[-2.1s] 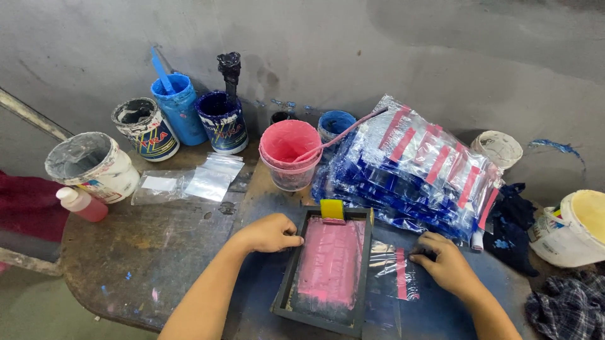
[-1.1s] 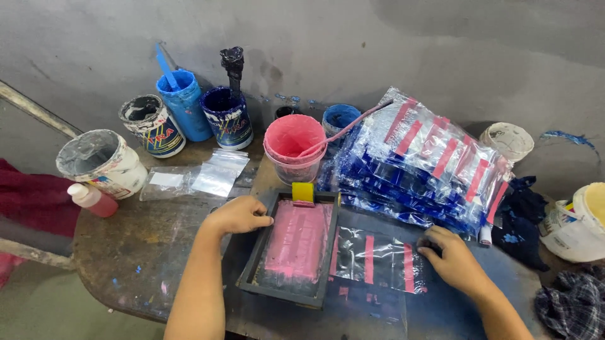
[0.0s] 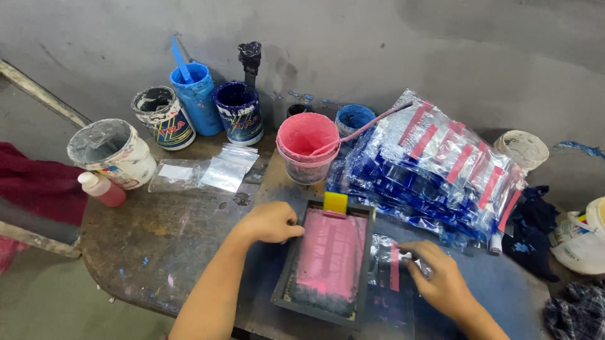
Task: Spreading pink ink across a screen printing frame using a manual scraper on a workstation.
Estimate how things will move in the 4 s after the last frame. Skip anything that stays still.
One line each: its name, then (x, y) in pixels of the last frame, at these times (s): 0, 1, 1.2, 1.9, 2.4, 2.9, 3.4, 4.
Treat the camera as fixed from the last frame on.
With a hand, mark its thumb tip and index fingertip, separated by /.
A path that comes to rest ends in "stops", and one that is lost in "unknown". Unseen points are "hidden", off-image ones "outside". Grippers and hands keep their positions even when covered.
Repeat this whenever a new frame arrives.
clear plastic sheet with pink stripes: (383, 263) (387, 264) (388, 263) (391, 255) stops
right hand: (409, 261)/(397, 249) (414, 255)/(405, 245) (404, 264)/(391, 248) (382, 287)/(360, 264) stops

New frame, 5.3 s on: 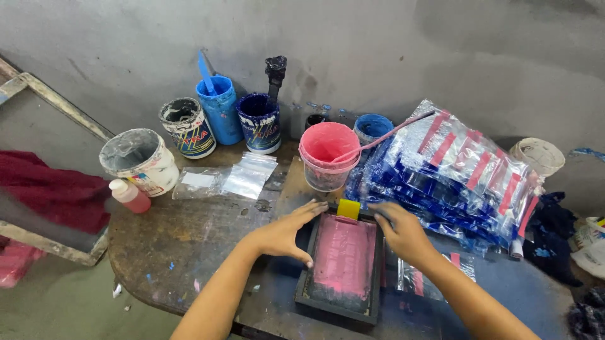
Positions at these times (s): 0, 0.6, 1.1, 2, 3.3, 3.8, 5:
small yellow scraper: (348, 211) (343, 225) (340, 275) (345, 222) (333, 239) (346, 252) (347, 258)
left hand: (316, 269)/(326, 207) (308, 278)/(323, 213) (307, 279)/(321, 214) (300, 286)/(318, 214) stops
right hand: (375, 215)/(368, 210) (348, 234)/(343, 224) (345, 294)/(339, 277) (355, 230)/(348, 220) (356, 245)/(334, 234) (373, 260)/(349, 251) (368, 267)/(351, 254)

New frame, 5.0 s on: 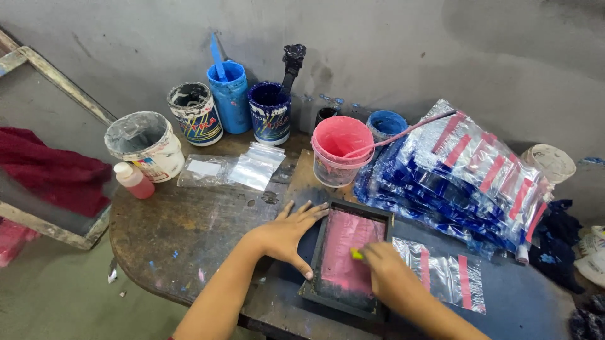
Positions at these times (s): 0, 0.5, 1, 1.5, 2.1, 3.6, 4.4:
small yellow scraper: (357, 254) (364, 217) (347, 277) (355, 215) (341, 275) (330, 251) (345, 243)
left hand: (310, 281)/(329, 210) (322, 278)/(329, 212) (314, 277)/(329, 210) stops
right hand: (375, 264)/(358, 250) (370, 223)/(367, 219) (365, 285)/(348, 273) (361, 220)/(356, 219) (355, 281)/(343, 271) (350, 262)/(330, 245) (367, 253)/(346, 241)

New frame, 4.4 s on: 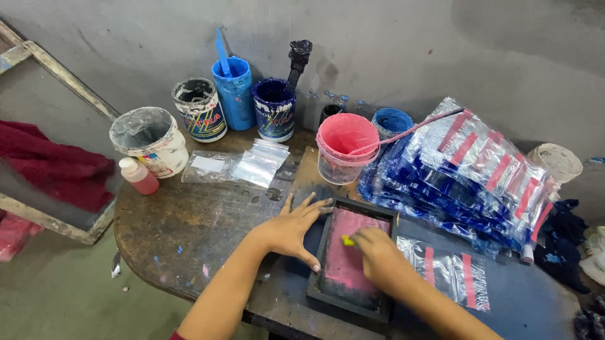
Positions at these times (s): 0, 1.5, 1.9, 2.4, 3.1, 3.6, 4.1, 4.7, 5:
small yellow scraper: (349, 241) (359, 214) (346, 248) (351, 215) (351, 243) (359, 250) (372, 232) (359, 281) (369, 221)
right hand: (370, 251)/(349, 239) (372, 220)/(362, 214) (365, 260)/(346, 248) (358, 220)/(354, 214) (371, 254)/(353, 247) (374, 263)/(360, 248) (385, 242)/(373, 232) (375, 292)/(362, 277) (380, 230)/(370, 219)

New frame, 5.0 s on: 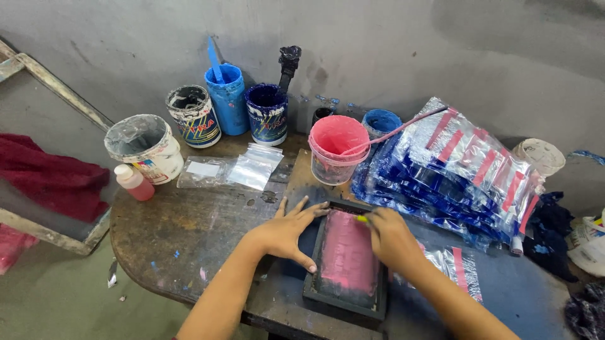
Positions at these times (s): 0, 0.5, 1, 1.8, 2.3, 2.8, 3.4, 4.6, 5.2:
small yellow scraper: (362, 219) (347, 269) (350, 213) (345, 213) (334, 240) (348, 229) (348, 239) (358, 278) (363, 257)
left hand: (316, 274)/(327, 206) (317, 273)/(329, 208) (324, 274)/(328, 211) (319, 280)/(328, 218) (324, 308)/(325, 238) (333, 291)/(329, 229) (331, 220)/(335, 205) stops
right hand: (373, 228)/(364, 217) (367, 279)/(349, 269) (358, 218)/(354, 213) (356, 218)/(347, 215) (353, 249)/(334, 240) (364, 236)/(351, 230) (361, 248)/(349, 239) (375, 287)/(359, 279) (382, 268)/(368, 259)

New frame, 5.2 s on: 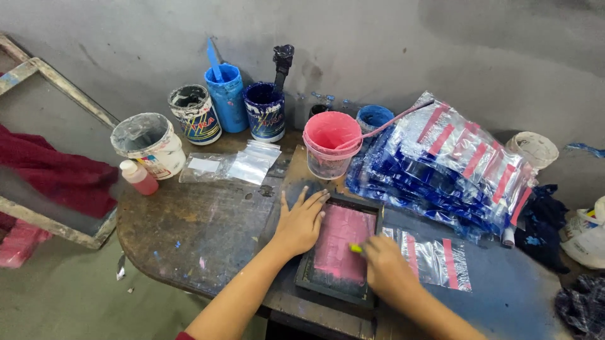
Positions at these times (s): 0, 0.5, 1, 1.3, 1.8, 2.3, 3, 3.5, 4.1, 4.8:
small yellow scraper: (356, 248) (351, 224) (341, 238) (339, 256) (347, 225) (345, 233) (334, 261) (332, 207) (330, 216) (333, 240)
right hand: (374, 259)/(361, 250) (356, 225)/(354, 221) (340, 253)/(337, 239) (348, 267)/(343, 257) (364, 235)/(349, 222) (362, 242)/(347, 233) (350, 269)/(336, 258) (341, 211)/(335, 207) (344, 225)/(332, 215) (351, 246)/(334, 241)

